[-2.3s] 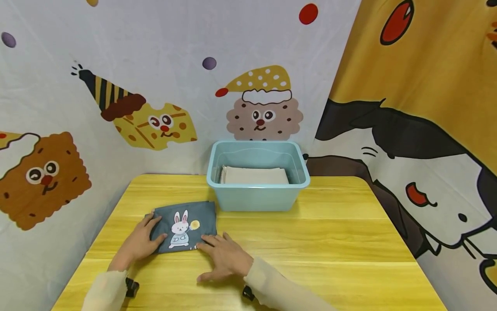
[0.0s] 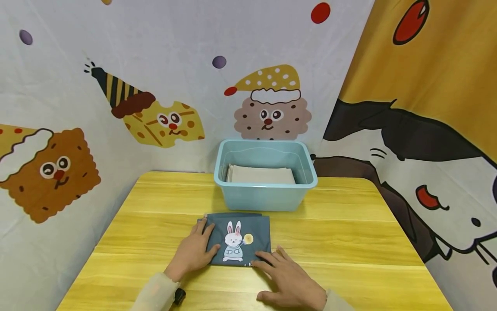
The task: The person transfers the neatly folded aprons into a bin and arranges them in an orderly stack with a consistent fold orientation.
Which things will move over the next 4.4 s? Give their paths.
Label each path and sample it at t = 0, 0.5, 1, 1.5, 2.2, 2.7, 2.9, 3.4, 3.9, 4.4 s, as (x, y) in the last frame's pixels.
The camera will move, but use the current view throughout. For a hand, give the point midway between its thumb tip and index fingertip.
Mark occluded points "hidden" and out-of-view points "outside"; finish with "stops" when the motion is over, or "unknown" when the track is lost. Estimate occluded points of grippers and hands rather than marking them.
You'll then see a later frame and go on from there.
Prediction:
folded blue apron with rabbit print: (238, 239) (250, 240) (258, 241) (257, 242) (257, 242) (258, 241) (258, 242) (255, 242) (254, 239) (257, 237)
left hand: (217, 235) (230, 236) (239, 238) (232, 234) (222, 228) (222, 231) (224, 235) (225, 234) (222, 227) (223, 222)
right hand: (254, 281) (268, 280) (278, 276) (280, 256) (292, 236) (294, 236) (295, 238) (291, 242) (287, 238) (293, 233)

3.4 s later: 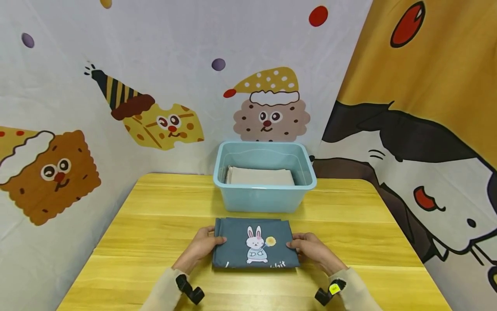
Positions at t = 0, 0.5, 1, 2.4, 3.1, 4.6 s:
folded blue apron with rabbit print: (255, 243) (253, 240) (256, 238) (262, 205) (261, 181) (263, 156)
left hand: (224, 235) (222, 228) (222, 223) (224, 190) (226, 170) (230, 147)
right hand: (290, 243) (286, 239) (292, 234) (302, 199) (300, 174) (298, 151)

